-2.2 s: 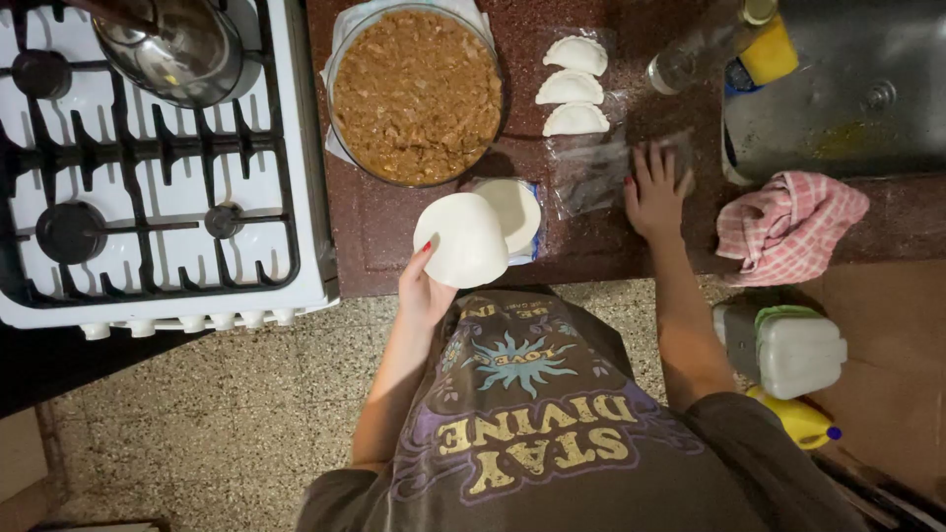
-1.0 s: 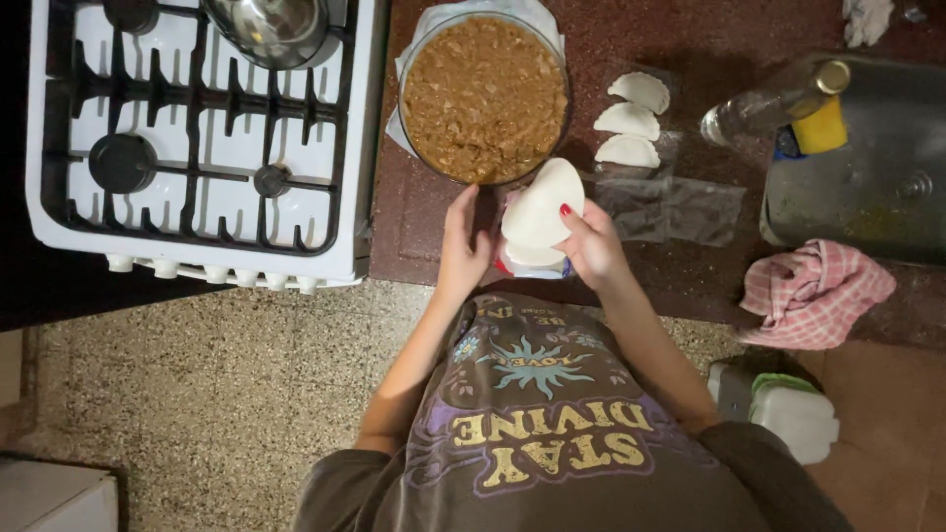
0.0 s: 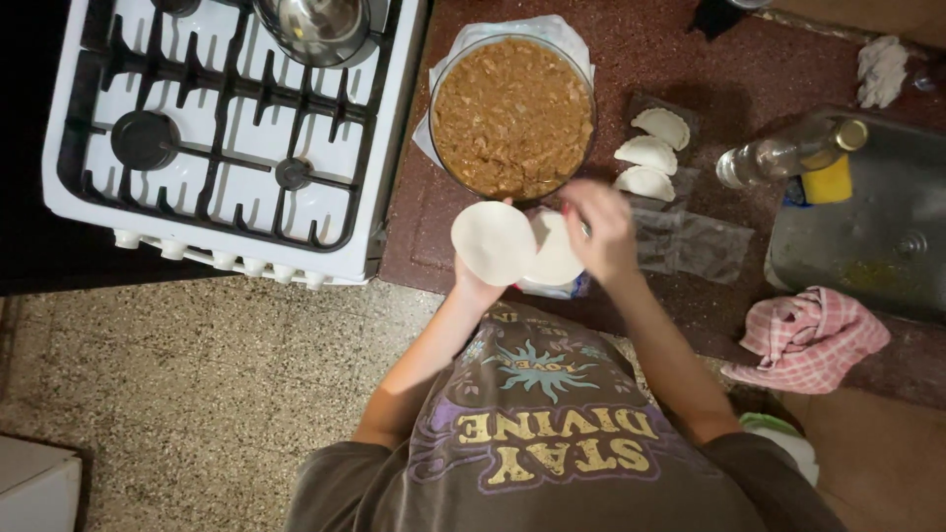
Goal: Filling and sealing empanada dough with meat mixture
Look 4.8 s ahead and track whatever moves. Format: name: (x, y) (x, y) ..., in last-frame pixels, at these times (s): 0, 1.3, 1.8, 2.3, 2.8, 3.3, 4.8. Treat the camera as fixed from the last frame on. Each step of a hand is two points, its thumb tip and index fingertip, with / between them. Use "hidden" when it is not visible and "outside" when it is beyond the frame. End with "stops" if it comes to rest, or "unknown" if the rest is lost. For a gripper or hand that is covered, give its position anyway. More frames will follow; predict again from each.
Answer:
round white dough disc: (494, 242) (443, 246) (450, 240) (468, 207) (525, 130) (517, 132) (511, 131)
metal spoon: (584, 225) (565, 166) (545, 164) (570, 160) (561, 132) (547, 138) (533, 133)
left hand: (473, 216)/(512, 198) (430, 222)/(460, 208) (432, 213)/(460, 200) (447, 184)/(473, 172) (495, 108)/(521, 92) (482, 112)/(509, 95) (482, 114)/(505, 93)
right hand: (568, 205)/(560, 194) (578, 168)/(573, 164) (562, 169)/(555, 164) (581, 166)/(578, 155) (578, 155)/(572, 145) (568, 164)/(561, 156) (563, 160)/(550, 156)

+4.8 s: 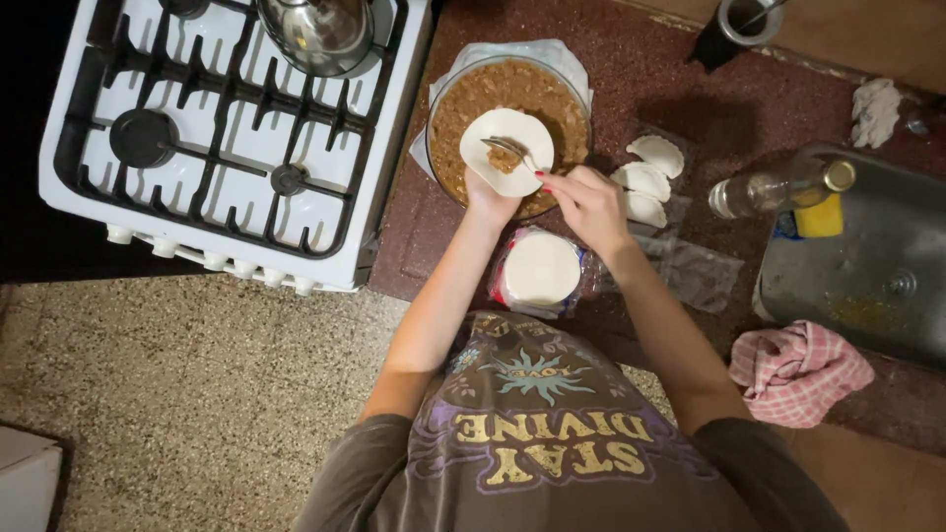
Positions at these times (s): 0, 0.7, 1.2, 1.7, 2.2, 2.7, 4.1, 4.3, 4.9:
round white dough disc: (506, 151) (384, 176) (383, 188) (430, 178) (483, 169) (486, 161) (400, 170) (388, 174) (396, 174)
metal spoon: (523, 157) (544, 192) (522, 181) (541, 179) (511, 176) (510, 174) (538, 162) (531, 161) (520, 183)
left hand: (477, 133)/(501, 113) (358, 169)/(360, 140) (364, 178)/(371, 157) (412, 164)/(422, 150) (459, 156)/(473, 148) (461, 146)/(479, 134) (365, 162)/(379, 144) (354, 176)/(359, 147) (360, 173)/(367, 146)
right hand: (552, 185)/(539, 181) (562, 196)/(562, 187) (533, 194)/(529, 183) (550, 195)/(551, 182) (539, 198)/(530, 195) (539, 192)/(532, 191) (559, 185)/(547, 182) (553, 175)/(549, 182) (536, 187)/(531, 179)

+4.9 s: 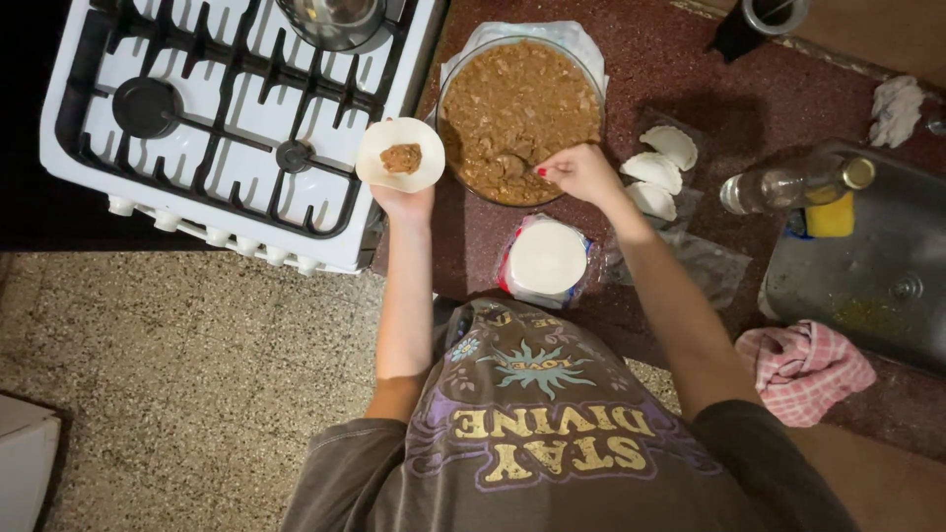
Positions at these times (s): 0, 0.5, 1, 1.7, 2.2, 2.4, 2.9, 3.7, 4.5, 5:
round white dough disc: (401, 155) (411, 159) (404, 162) (402, 164) (402, 165) (404, 164) (428, 166) (509, 155) (500, 151) (497, 149)
left hand: (365, 153)/(372, 125) (376, 154)/(387, 127) (371, 158)/(378, 130) (368, 159)/(374, 134) (368, 161)/(374, 135) (369, 160)/(376, 134) (393, 162)/(409, 138) (484, 131)/(511, 118) (477, 128)/(499, 113) (464, 125)/(480, 133)
right hand: (543, 174)/(538, 165) (542, 176)/(539, 166) (549, 169)/(543, 167) (553, 185)/(549, 170) (543, 188)/(533, 186) (541, 187)/(534, 180) (547, 189)/(544, 179) (569, 180)/(554, 176) (564, 178)/(548, 174) (558, 185)/(542, 181)

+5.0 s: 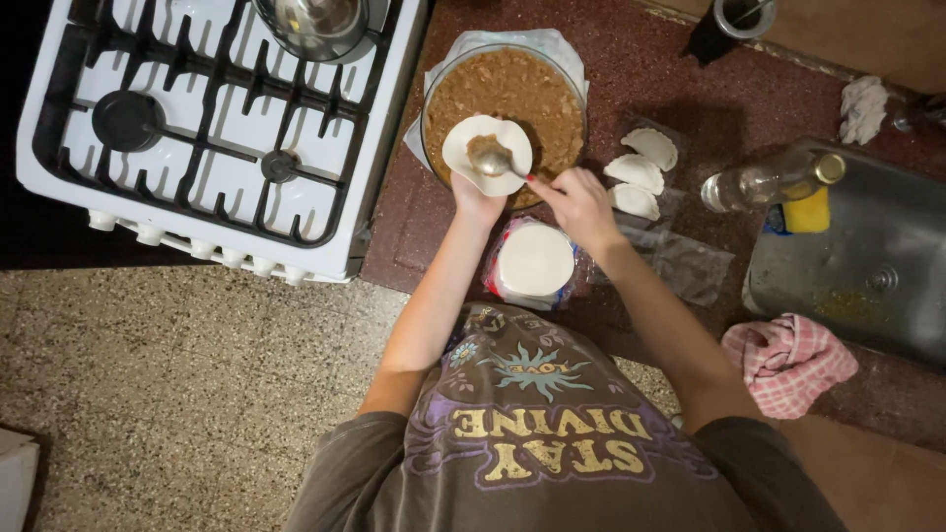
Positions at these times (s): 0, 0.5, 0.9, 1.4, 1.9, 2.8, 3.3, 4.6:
round white dough disc: (486, 155) (477, 156) (479, 156) (479, 155) (481, 156) (473, 137) (495, 149) (491, 152)
metal spoon: (511, 170) (538, 167) (541, 164) (531, 166) (535, 166) (572, 159) (519, 160) (518, 166)
left hand: (453, 132)/(469, 140) (451, 139)/(478, 131) (451, 141)/(479, 129) (445, 137)/(474, 119) (448, 141)/(479, 125) (435, 121)/(460, 109) (471, 132)/(491, 110) (454, 133)/(480, 115)
right hand: (547, 190)/(532, 186) (583, 179)/(570, 178) (585, 175)/(569, 174) (569, 182)/(557, 179) (558, 173)/(560, 174) (603, 176)/(592, 173) (554, 188)/(534, 178) (555, 187)/(537, 183)

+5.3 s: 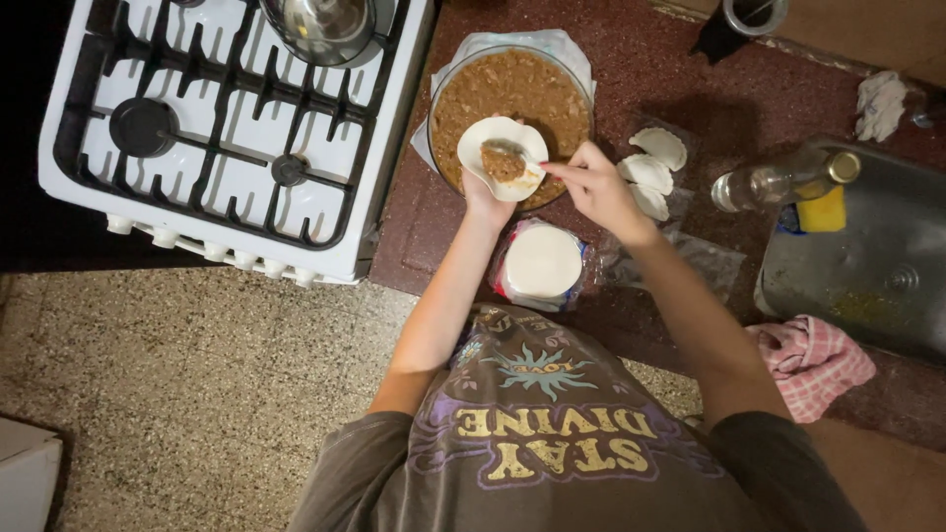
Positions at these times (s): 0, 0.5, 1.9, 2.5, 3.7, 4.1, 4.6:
round white dough disc: (503, 158) (497, 151) (510, 164) (514, 160) (512, 166) (517, 160) (521, 141)
left hand: (462, 136)/(485, 115) (460, 137)/(485, 115) (469, 165)/(502, 143) (482, 159)/(509, 140) (524, 158)/(509, 133) (519, 148)/(510, 130) (515, 129)/(505, 115)
right hand: (561, 172)/(541, 167) (571, 184)/(556, 172) (519, 212)/(517, 206) (540, 187)/(537, 183) (537, 158)/(558, 138) (540, 160)/(549, 146) (552, 136)/(561, 128)

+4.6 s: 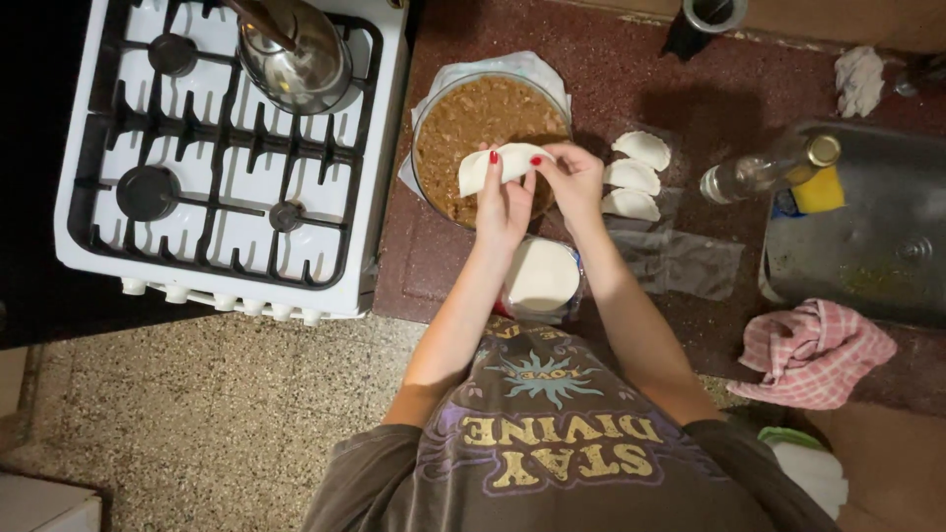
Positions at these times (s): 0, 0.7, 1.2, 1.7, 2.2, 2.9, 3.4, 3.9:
round white dough disc: (503, 166) (502, 163) (505, 170) (509, 160) (527, 159) (532, 161) stops
left hand: (495, 155)/(484, 142) (491, 152)/(488, 143) (523, 161)/(505, 147) (547, 160)/(512, 140) (543, 162)/(523, 143) (527, 144)/(521, 131) (527, 158)/(484, 110) (512, 157)/(478, 108)
right hand: (531, 157)/(540, 148) (533, 159)/(541, 138) (536, 154)/(540, 149) (537, 158)/(534, 142) (553, 148)/(545, 135) (536, 143)/(537, 138) stops

